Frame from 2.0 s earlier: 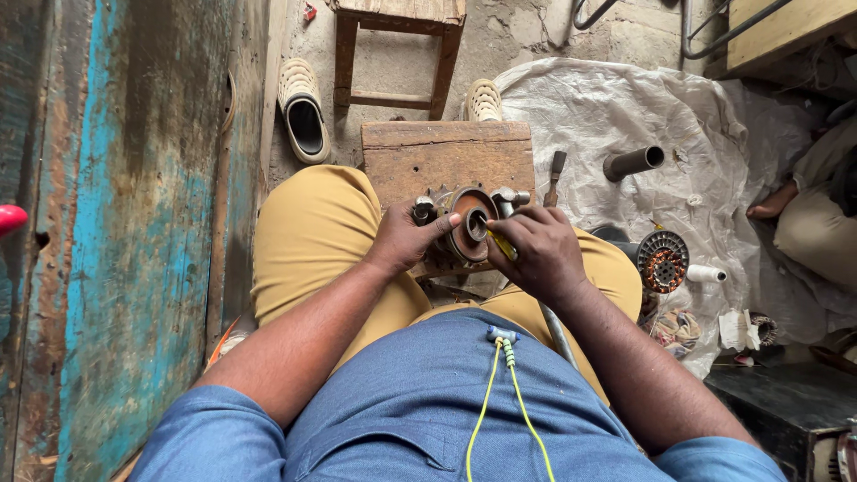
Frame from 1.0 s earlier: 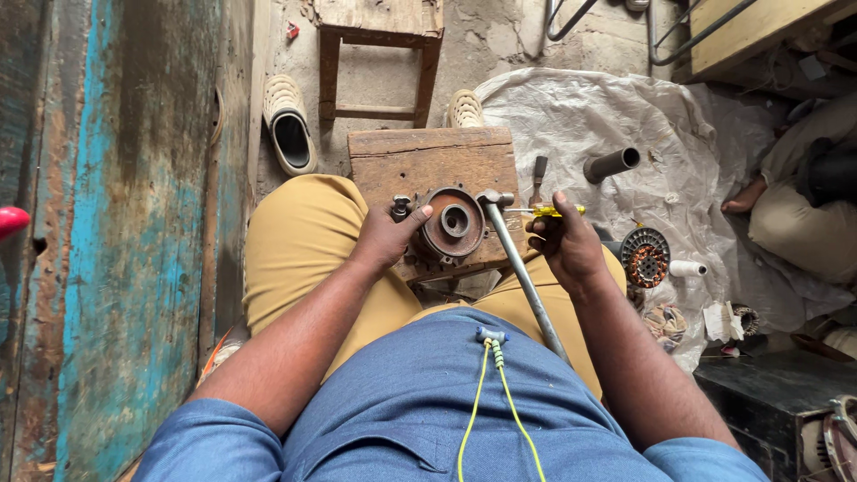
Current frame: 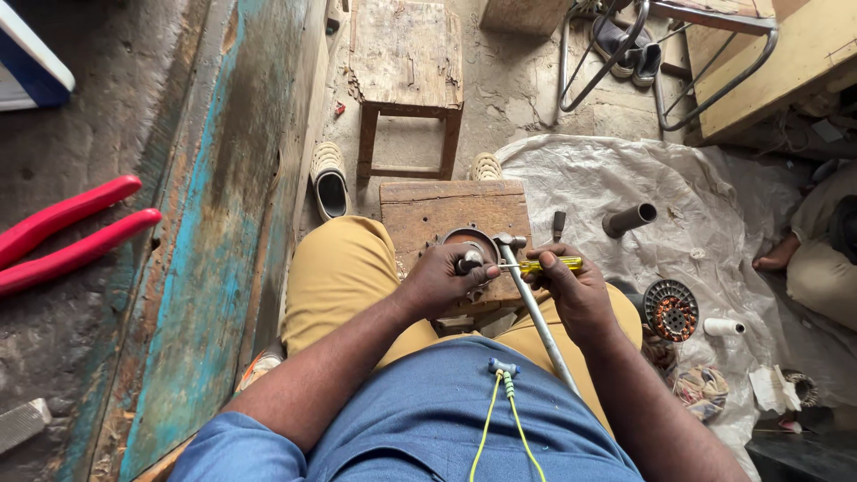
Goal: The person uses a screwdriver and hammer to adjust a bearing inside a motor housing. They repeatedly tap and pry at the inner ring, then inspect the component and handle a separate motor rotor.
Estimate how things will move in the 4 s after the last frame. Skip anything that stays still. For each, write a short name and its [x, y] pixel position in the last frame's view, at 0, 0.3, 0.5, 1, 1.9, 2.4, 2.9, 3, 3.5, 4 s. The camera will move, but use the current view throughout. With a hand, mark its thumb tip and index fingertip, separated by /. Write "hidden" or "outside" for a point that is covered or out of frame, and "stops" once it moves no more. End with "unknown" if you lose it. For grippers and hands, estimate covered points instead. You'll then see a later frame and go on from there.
yellow-handled screwdriver: [538, 265] [553, 261] [544, 264] [539, 261] [573, 258] [525, 275] [501, 258] stops
short steel shaft: [470, 261] [460, 251] [460, 251] [461, 249] [393, 213] [414, 225] [423, 234] stops
left hand: [497, 273]/[483, 283] [488, 261]/[485, 265] [488, 260]/[488, 261] [490, 260]/[485, 262] [416, 208]/[418, 217] [440, 227]/[431, 209] [447, 240]/[442, 239] stops
right hand: [549, 257]/[533, 256] [571, 251]/[555, 252] [561, 257]/[547, 254] [552, 256]/[537, 252] [589, 255]/[578, 251] [517, 285]/[519, 272] [496, 259]/[496, 254] [495, 256]/[492, 254] [492, 259]/[495, 254] [492, 266]/[495, 262]

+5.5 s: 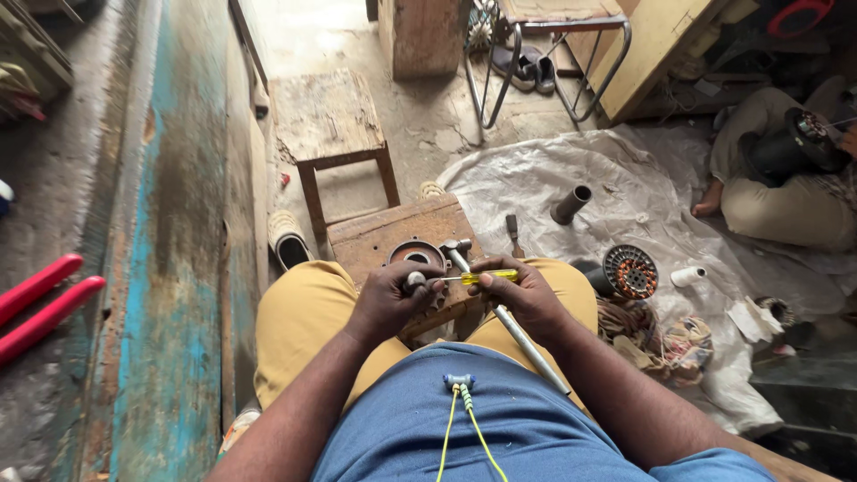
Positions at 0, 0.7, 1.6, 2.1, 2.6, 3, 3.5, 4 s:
yellow-handled screwdriver: [478, 277] [511, 257] [377, 276] [40, 421] stops
short steel shaft: [414, 281] [374, 258] [336, 254] [342, 249] [349, 244] [344, 243] [343, 243] [366, 252]
left hand: [437, 286]/[437, 273] [400, 254]/[400, 268] [341, 235]/[354, 244] [307, 245]/[357, 224] [381, 252]/[364, 230] [349, 231]/[364, 235] [352, 233]/[361, 238] [380, 238]/[386, 250]
right hand: [487, 279]/[474, 271] [523, 257]/[510, 252] [341, 316]/[337, 292] [143, 426]/[80, 403] [239, 386]/[214, 352] [335, 302]/[325, 277] [472, 243]/[475, 227] [446, 245]/[446, 241]

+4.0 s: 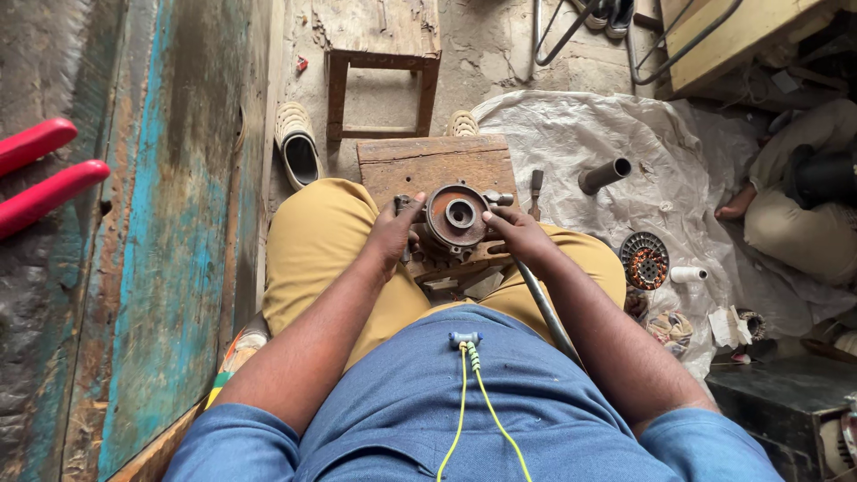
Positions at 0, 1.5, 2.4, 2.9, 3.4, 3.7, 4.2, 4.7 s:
round rusty motor housing: [458, 216] [483, 203] [446, 216] [448, 212] [467, 207] [468, 209] [455, 211] [456, 216]
short steel shaft: [400, 205] [405, 196] [371, 184] [371, 191] [382, 191] [415, 199] [402, 200] [408, 207]
left hand: [423, 195]/[420, 207] [424, 187]/[430, 194] [382, 176]/[393, 181] [381, 179]/[393, 187] [395, 174]/[406, 185] [433, 198]/[433, 203] [428, 200]/[426, 203] [429, 208]/[427, 205]
right hand: [486, 217]/[482, 210] [477, 230]/[496, 164] [445, 238]/[445, 186] [443, 234]/[447, 180] [493, 193]/[467, 189] [517, 190]/[465, 190] [502, 203]/[482, 206] [492, 208]/[483, 213]

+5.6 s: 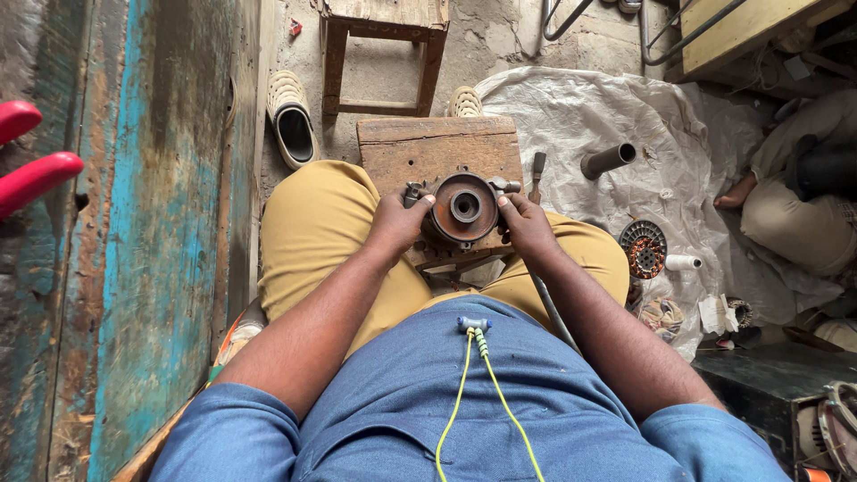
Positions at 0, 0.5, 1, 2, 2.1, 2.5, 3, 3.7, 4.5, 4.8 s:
yellow-handled screwdriver: hidden hidden hidden [95, 250] [65, 279] [487, 121] [589, 190] [517, 209] [515, 193] [509, 193]
round rusty motor housing: [465, 209] [464, 205] [464, 205] [464, 205] [464, 205] [464, 205] [476, 192] [472, 188] stops
short steel shaft: [411, 195] [391, 177] [385, 171] [411, 170] [413, 170] [423, 170] [411, 173] [422, 181] stops
left hand: [431, 197]/[429, 198] [408, 169]/[412, 181] [405, 163]/[403, 173] [446, 173]/[435, 177] [445, 171]/[434, 175] [446, 166]/[439, 175] [437, 170]/[428, 178] [451, 184]/[438, 187] stops
right hand: [500, 198]/[491, 208] [508, 194]/[509, 184] [500, 204]/[504, 188] outside outside [473, 145]/[448, 107] [582, 191]/[583, 179] [501, 195]/[504, 185] [496, 182]/[494, 179] [491, 182]/[489, 178]

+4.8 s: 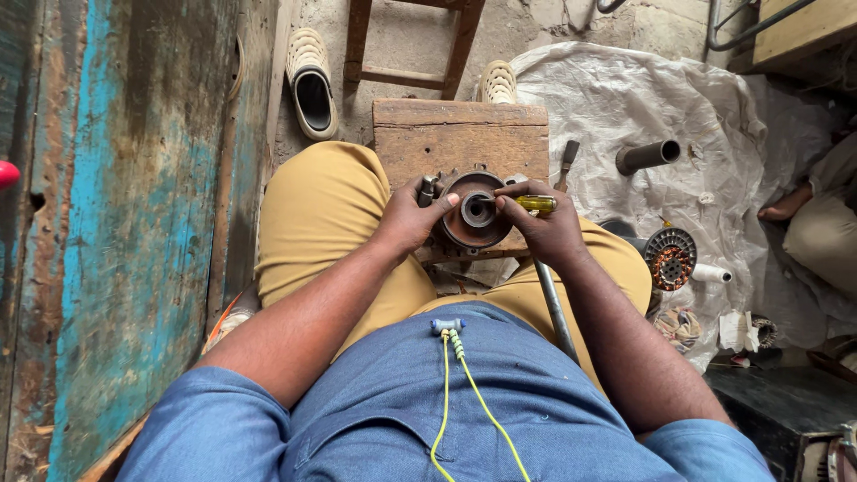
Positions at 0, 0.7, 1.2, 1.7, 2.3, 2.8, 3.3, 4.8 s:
yellow-handled screwdriver: [524, 202] [524, 202] [519, 198] [521, 204] [517, 201] [517, 199] [516, 203] [509, 179]
right hand: [502, 202]/[501, 196] [501, 204]/[500, 196] [492, 204]/[488, 197] [496, 207]/[498, 195] [493, 211]/[489, 199] [496, 211]/[490, 200] [496, 219]/[489, 208] [489, 194]/[498, 188]

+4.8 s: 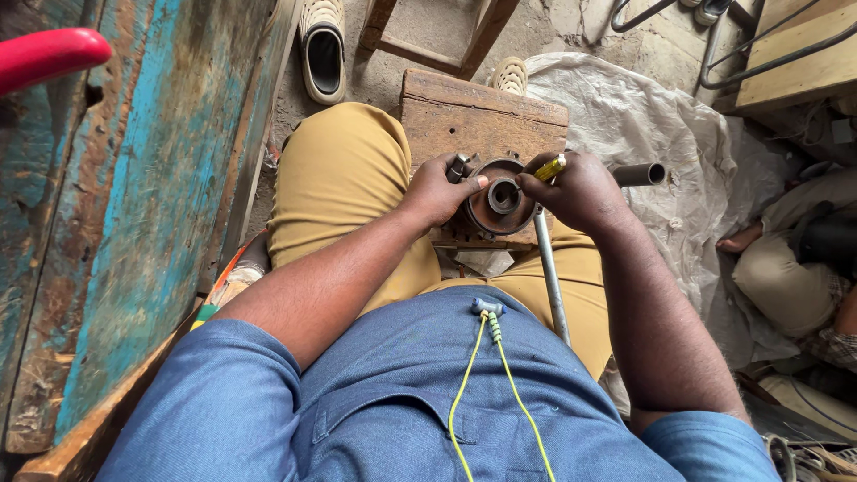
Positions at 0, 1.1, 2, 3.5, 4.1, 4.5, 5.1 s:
yellow-handled screwdriver: [545, 171] [532, 167] [544, 171] [532, 226] [536, 229] [530, 230] [516, 230]
left hand: [486, 180]/[469, 176] [485, 181]/[469, 177] [481, 179]/[468, 173] [474, 170]/[465, 171] stops
right hand: [523, 183]/[530, 179] [509, 179]/[530, 185] [519, 173]/[523, 183] [509, 225]/[506, 206] [523, 238]/[524, 211] [520, 234]/[527, 221] [507, 231]/[520, 220]

